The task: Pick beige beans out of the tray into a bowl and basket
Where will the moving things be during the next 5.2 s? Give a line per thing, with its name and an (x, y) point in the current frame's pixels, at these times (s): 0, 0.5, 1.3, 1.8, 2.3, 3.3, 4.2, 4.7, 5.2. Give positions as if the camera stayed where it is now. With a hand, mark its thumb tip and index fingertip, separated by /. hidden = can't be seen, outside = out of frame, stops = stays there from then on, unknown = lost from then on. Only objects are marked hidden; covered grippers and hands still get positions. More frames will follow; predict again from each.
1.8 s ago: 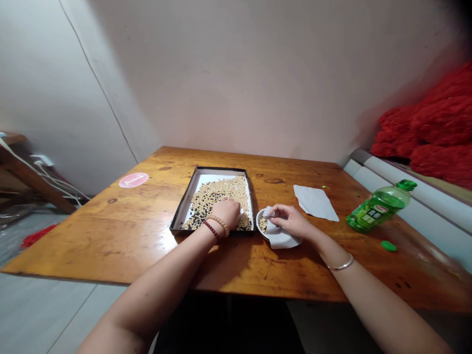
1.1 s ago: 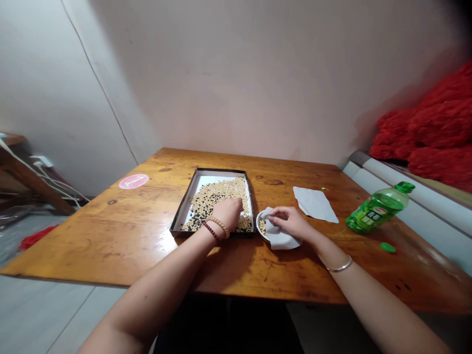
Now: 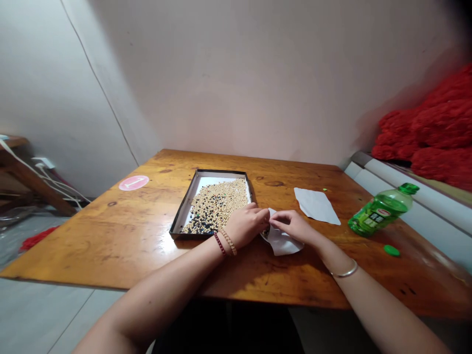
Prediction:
left hand: (270, 224)/(263, 222) (269, 225)/(260, 220) (242, 216)/(238, 219) (247, 214)/(245, 216) (265, 219)/(262, 221) (240, 216)/(236, 219) (266, 219)/(263, 220) (254, 214)/(249, 211) (243, 216)/(239, 218)

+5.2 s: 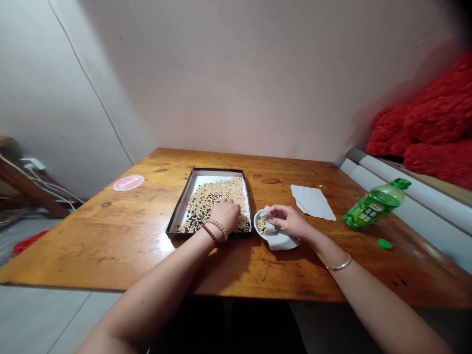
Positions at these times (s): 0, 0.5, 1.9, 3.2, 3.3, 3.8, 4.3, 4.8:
left hand: (241, 214)/(237, 216) (240, 214)/(237, 218) (266, 219)/(262, 217) (234, 207)/(233, 209) stops

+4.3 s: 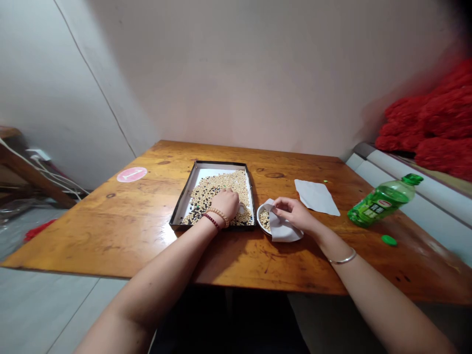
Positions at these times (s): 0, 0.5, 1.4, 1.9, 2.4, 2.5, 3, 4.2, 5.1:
left hand: (239, 202)/(235, 204) (238, 202)/(234, 204) (263, 213)/(260, 211) (268, 218)/(261, 214) (269, 219)/(261, 216) (265, 213)/(257, 210) (237, 201)/(236, 203) (253, 202)/(250, 202) (269, 213)/(265, 212)
right hand: (270, 210)/(272, 211) (271, 210)/(270, 205) (271, 209)/(268, 208) (268, 218)/(265, 220) (270, 219)/(270, 222) (271, 217)/(272, 220) (275, 210)/(275, 213) (275, 207)/(277, 211) (269, 214)/(266, 214)

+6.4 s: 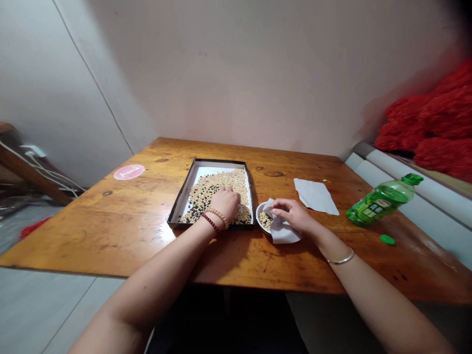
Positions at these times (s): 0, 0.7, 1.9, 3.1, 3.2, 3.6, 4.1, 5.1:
left hand: (239, 204)/(236, 203) (243, 201)/(240, 203) (271, 214)/(263, 211) (241, 205)/(235, 206) (241, 205)/(235, 206) (239, 206)/(235, 208) (241, 205)/(236, 206) (244, 207)/(239, 209)

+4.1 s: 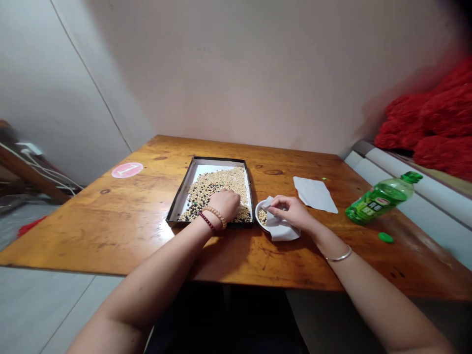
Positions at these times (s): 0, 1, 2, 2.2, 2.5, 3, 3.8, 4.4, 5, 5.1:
left hand: (239, 203)/(235, 205) (243, 206)/(238, 208) (259, 205)/(254, 205) (265, 214)/(262, 212) (264, 211)/(263, 206) (266, 212)/(261, 210) (266, 211)/(262, 209) (268, 211)/(261, 208) (223, 192)/(226, 190) (223, 193)/(226, 191)
right hand: (267, 209)/(269, 211) (269, 204)/(269, 208) (270, 203)/(269, 206) (270, 202)/(267, 205) (269, 207)/(263, 204) (267, 212)/(265, 215) (267, 211)/(265, 214) (268, 213)/(270, 215) (268, 210)/(267, 213) (268, 210)/(267, 212)

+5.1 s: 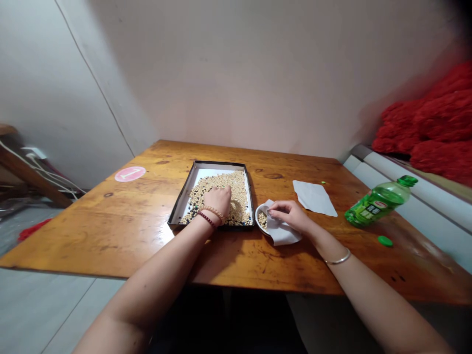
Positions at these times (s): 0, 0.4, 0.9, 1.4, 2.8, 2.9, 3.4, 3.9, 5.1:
left hand: (224, 196)/(227, 195) (226, 195)/(230, 193) (260, 217)/(260, 209) (269, 217)/(266, 206) (219, 196)/(223, 191) (220, 194)/(224, 190) (264, 216)/(259, 212) (268, 213)/(261, 213) (217, 194)/(218, 197)

